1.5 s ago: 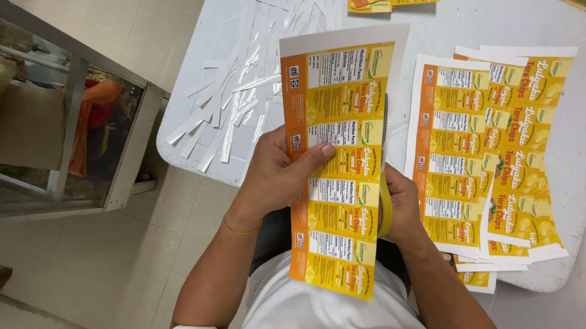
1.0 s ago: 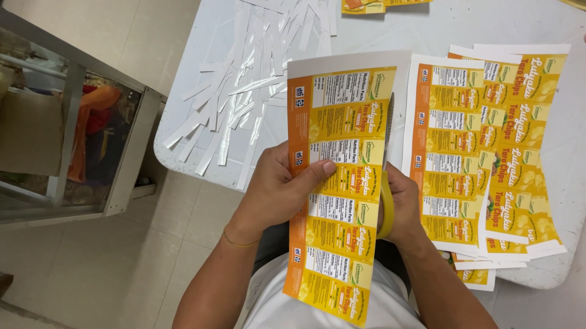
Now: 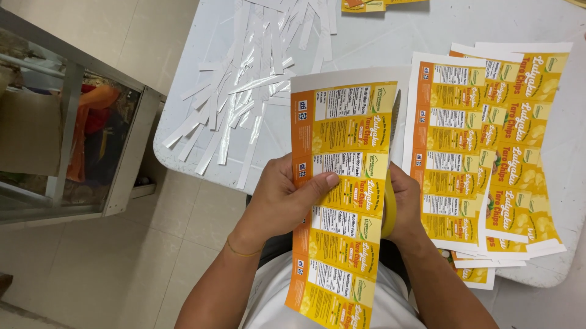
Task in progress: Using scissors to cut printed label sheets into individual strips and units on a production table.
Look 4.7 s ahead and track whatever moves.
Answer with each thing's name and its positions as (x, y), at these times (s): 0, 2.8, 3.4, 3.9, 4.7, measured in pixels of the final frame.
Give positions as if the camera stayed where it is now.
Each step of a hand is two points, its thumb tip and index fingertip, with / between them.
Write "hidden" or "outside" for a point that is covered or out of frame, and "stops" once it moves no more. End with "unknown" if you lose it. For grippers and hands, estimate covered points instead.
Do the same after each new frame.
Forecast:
left hand: (338, 177)/(345, 171) (161, 135)/(161, 114) (354, 159)/(365, 148) (317, 145)/(313, 134) (208, 133)/(201, 120)
right hand: (359, 198)/(359, 175) (454, 66)/(433, 37) (424, 131)/(441, 96) (393, 136)/(416, 112) (335, 200)/(312, 156)

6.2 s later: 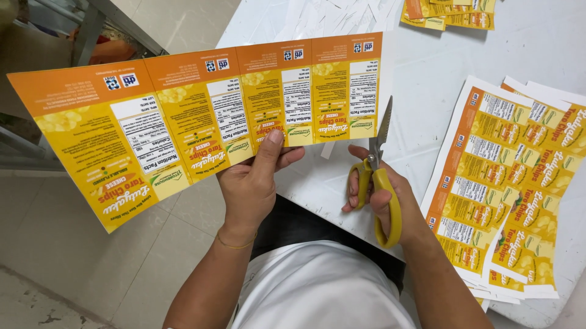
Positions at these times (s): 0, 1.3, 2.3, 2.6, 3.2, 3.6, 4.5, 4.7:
left hand: (279, 131)/(270, 114) (279, 132)/(274, 115) (285, 141)/(284, 127) (287, 143)/(283, 127) (285, 148)/(285, 132) (287, 161)/(288, 141) (266, 165)/(261, 143) (271, 164)/(269, 142)
right hand: (386, 200)/(347, 150) (372, 192)/(349, 159) (380, 189)/(350, 162) (373, 187)/(352, 177) (376, 184)/(359, 183) (379, 174)/(361, 180) (367, 192)/(344, 194) (373, 191)/(350, 192)

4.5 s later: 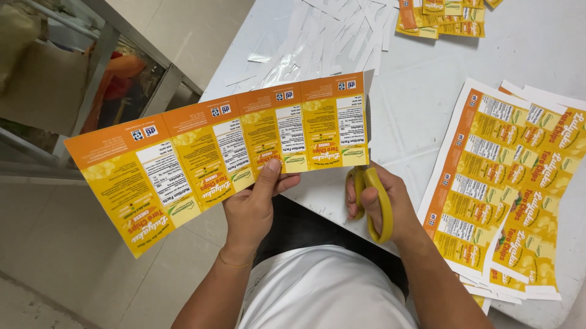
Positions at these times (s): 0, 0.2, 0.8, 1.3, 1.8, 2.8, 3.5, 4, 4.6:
left hand: (275, 163)/(270, 144) (279, 162)/(278, 144) (278, 177)/(272, 153) (264, 161)/(248, 131) (279, 147)/(263, 120) (351, 145)/(336, 111) (344, 119)/(334, 95) (345, 125)/(337, 106) (343, 135)/(335, 111)
right hand: (366, 189)/(346, 194) (371, 188)/(350, 192) (359, 183)/(352, 180) (370, 178)/(361, 157) (407, 199)/(367, 164) (369, 180)/(383, 160) (386, 225)/(352, 183) (384, 214)/(355, 176) (380, 206)/(357, 180)

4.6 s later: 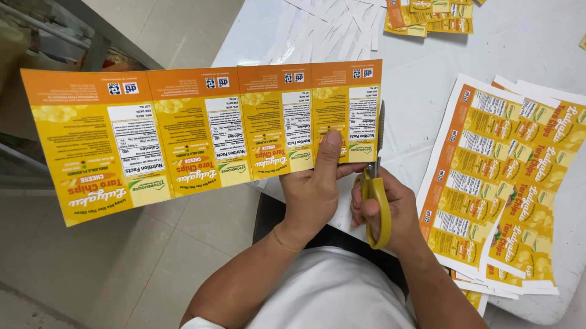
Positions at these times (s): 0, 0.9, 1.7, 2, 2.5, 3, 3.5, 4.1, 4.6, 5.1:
left hand: (334, 136)/(327, 112) (335, 139)/(330, 118) (349, 157)/(327, 128) (349, 155)/(325, 126) (346, 159)/(330, 131) (341, 157)/(324, 130) (343, 161)/(322, 131) (347, 166)/(325, 131) (344, 166)/(325, 135) (346, 168)/(332, 138)
right hand: (372, 207)/(352, 180) (368, 208)/(353, 190) (375, 205)/(351, 182) (374, 209)/(351, 188) (367, 208)/(351, 189) (366, 206)/(352, 185) (368, 206)/(353, 186) (374, 205)/(356, 188) (366, 199)/(353, 180) (366, 180)/(377, 157)

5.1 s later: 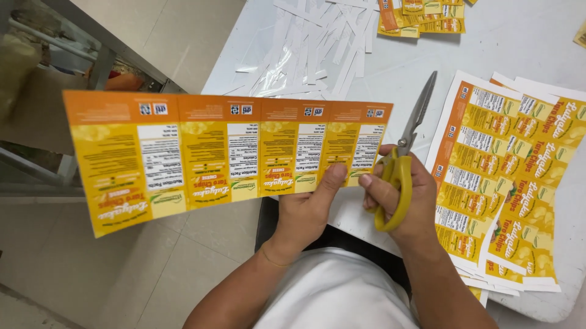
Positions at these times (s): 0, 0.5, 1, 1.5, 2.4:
left hand: (344, 165)/(329, 136) (291, 131)/(289, 123) (342, 115)/(330, 105) (347, 114)/(347, 113) (341, 119)/(343, 113)
right hand: (364, 177)/(374, 155) (429, 190)/(376, 145) (388, 211)/(346, 168) (394, 208)/(347, 167) (387, 208)/(347, 167)

